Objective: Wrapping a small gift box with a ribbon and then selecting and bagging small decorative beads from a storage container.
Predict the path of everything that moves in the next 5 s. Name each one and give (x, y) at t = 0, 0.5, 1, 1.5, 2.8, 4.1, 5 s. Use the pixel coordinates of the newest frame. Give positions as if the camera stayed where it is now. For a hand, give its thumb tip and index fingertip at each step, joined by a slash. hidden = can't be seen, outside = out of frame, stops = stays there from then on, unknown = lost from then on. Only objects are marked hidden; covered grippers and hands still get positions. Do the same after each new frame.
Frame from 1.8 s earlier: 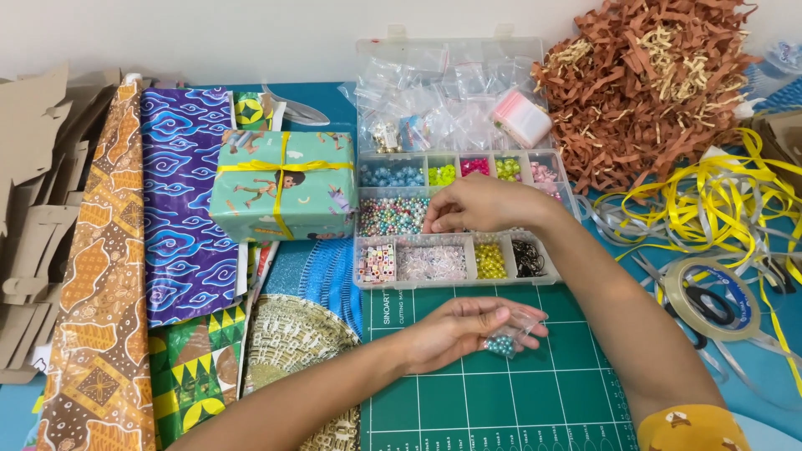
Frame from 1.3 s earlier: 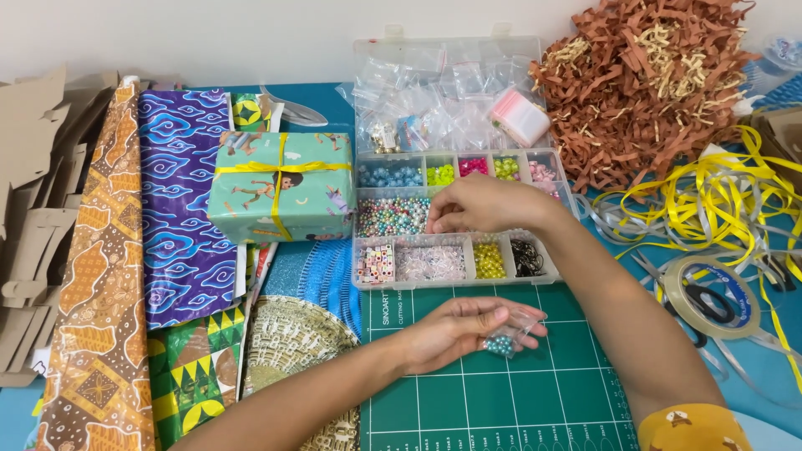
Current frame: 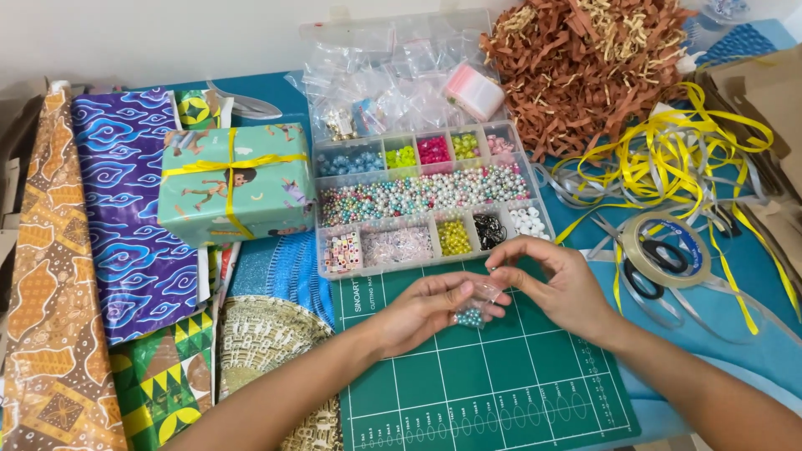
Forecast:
right hand: (494, 273)/(487, 262) (496, 279)/(487, 271) (501, 278)/(482, 274) (503, 282)/(483, 275) (479, 252)/(464, 251) (360, 203)/(350, 220) (357, 203)/(351, 198)

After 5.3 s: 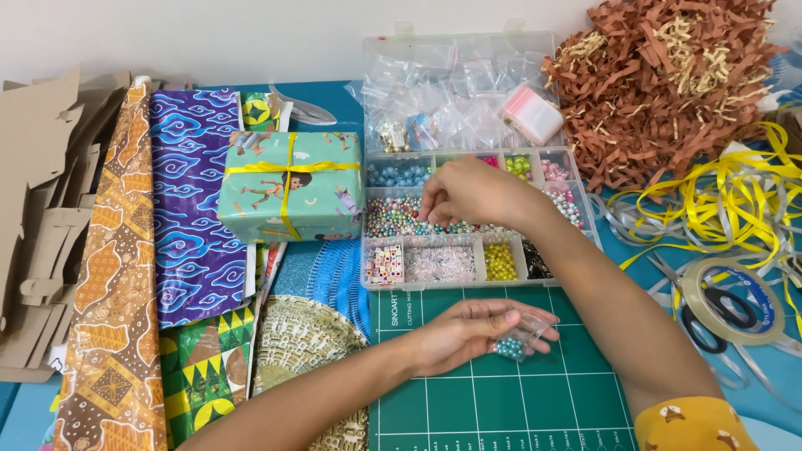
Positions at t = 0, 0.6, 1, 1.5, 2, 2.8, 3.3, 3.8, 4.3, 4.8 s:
right hand: (433, 221)/(426, 224) (441, 216)/(434, 231) (430, 220)/(424, 233) (430, 228)/(422, 228) (420, 215)/(417, 202) (519, 285)/(516, 272) (545, 308)/(539, 296) (548, 313)/(539, 299) (547, 304)/(535, 293) (547, 305)/(532, 295)

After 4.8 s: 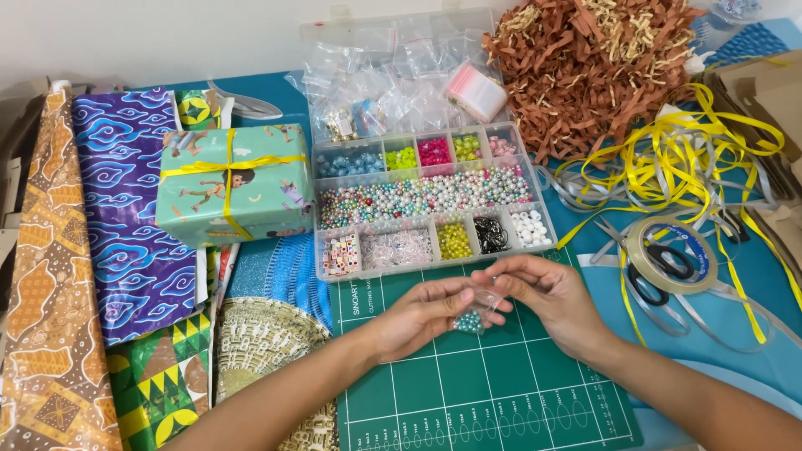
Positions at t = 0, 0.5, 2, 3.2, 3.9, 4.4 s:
small clear plastic bag of teal beads: (474, 312) (473, 313) (473, 312) (460, 302) (472, 303) (470, 310)
left hand: (473, 289)/(500, 293) (473, 289)/(500, 288) (472, 289)/(497, 291) (457, 278)/(492, 285) (468, 283)/(499, 278) (468, 288)/(494, 286)
right hand: (495, 276)/(482, 268) (494, 283)/(475, 272) (496, 286)/(470, 278) (469, 326)/(465, 271) (506, 273)/(508, 242) (493, 290)/(499, 255)

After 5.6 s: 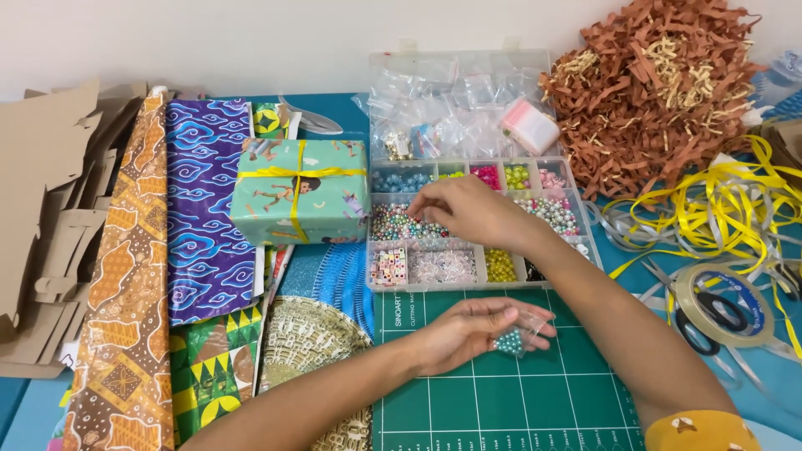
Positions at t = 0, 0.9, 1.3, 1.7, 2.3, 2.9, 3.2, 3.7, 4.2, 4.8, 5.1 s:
right hand: (423, 214)/(410, 215) (432, 226)/(413, 232) (433, 231)/(413, 235) (425, 233)/(419, 234) (438, 217)/(426, 201) (551, 311)/(551, 283) (550, 315)/(551, 280) (552, 314)/(544, 279) (555, 316)/(565, 279) (550, 313)/(544, 296) (501, 247)/(492, 244)

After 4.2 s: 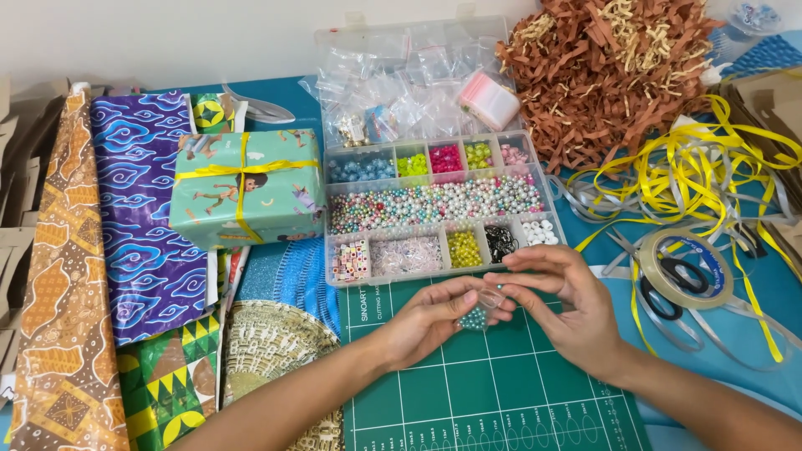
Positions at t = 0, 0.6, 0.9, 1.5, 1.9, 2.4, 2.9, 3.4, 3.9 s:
right hand: (511, 296)/(518, 257) (506, 293)/(498, 277) (452, 230)/(442, 227) (417, 197)/(415, 205) (415, 206)/(407, 221) (417, 217)/(405, 224) (418, 215)/(408, 223) (416, 224)/(407, 224) (409, 211)/(400, 208)

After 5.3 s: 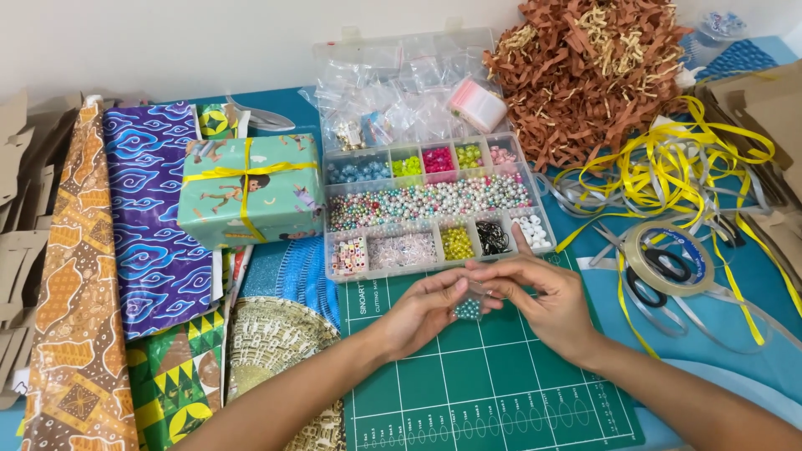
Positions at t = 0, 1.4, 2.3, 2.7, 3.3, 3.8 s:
right hand: (489, 281)/(478, 276) (487, 273)/(477, 266) (466, 245)/(453, 233) (407, 208)/(410, 214) (411, 211)/(413, 218) (405, 217)/(408, 218)

